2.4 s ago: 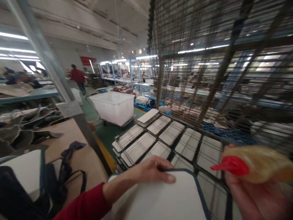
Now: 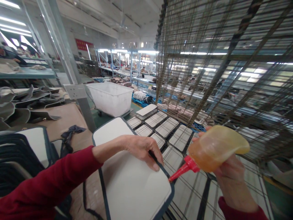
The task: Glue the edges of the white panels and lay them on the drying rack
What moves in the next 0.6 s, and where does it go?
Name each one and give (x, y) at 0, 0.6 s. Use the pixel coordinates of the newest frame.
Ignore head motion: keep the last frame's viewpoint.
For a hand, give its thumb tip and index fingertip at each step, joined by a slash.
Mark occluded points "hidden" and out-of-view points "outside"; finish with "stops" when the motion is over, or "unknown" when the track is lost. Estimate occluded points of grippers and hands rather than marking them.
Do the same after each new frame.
large white panel with navy trim: (129, 173) (132, 167)
glue bottle with red nozzle: (215, 150) (223, 150)
left hand: (161, 174)/(164, 177) (161, 155)/(158, 158)
right hand: (226, 149)/(210, 129) (233, 152)/(225, 139)

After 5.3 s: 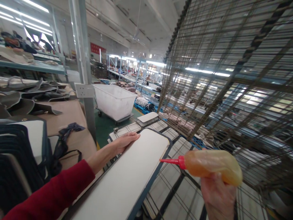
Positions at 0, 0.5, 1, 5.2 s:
large white panel with navy trim: (126, 178) (125, 182) (127, 179) (143, 147)
glue bottle with red nozzle: (208, 165) (207, 167) (208, 169) (210, 175)
left hand: (143, 136)/(139, 139) (141, 135)/(140, 137) (145, 134)/(141, 137) (132, 118)/(130, 120)
right hand: (215, 168)/(216, 154) (208, 168)/(208, 158) (211, 172)/(211, 161) (217, 179)/(210, 168)

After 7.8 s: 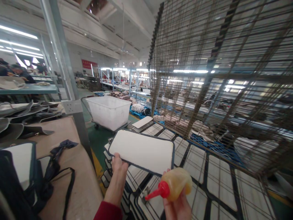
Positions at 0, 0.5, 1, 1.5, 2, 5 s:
large white panel with navy trim: (142, 152) (153, 164) (154, 170) (148, 171) (137, 172) (134, 165)
glue bottle with red nozzle: (174, 184) (181, 182) (184, 189) (211, 198) (232, 171) hidden
left hand: (117, 152)/(116, 148) (128, 174)/(133, 178) (159, 161)/(160, 146) unknown
right hand: (184, 184)/(177, 175) (186, 182)/(183, 179) (190, 190)/(186, 185) (219, 198)/(210, 190) (239, 175)/(238, 160) unknown

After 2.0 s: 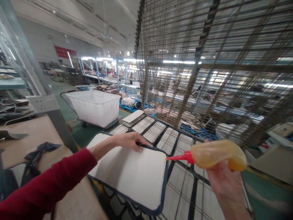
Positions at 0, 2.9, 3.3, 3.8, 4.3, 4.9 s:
large white panel with navy trim: (128, 168) (125, 161) (127, 163) (130, 165) (128, 168) (129, 169)
glue bottle with red nozzle: (215, 155) hidden (223, 177) (217, 172) (210, 166) (199, 167)
left hand: (143, 154)/(151, 151) (136, 142)/(144, 138) (138, 140)/(143, 135) (140, 141)/(143, 135) (137, 141)/(139, 134) (135, 139)/(137, 134)

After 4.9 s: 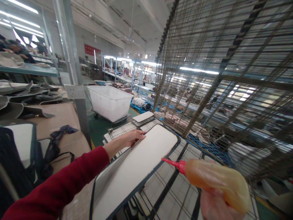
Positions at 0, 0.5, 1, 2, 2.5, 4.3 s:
large white panel with navy trim: (136, 165) (139, 163) (142, 158) (145, 151) (142, 147) (140, 159)
glue bottle with red nozzle: (214, 180) (211, 182) (207, 184) (201, 189) hidden hidden
left hand: (147, 139)/(149, 134) (147, 136)/(149, 131) (148, 132)/(149, 128) (147, 127)/(148, 124) (142, 124)/(142, 121) (149, 134)/(152, 130)

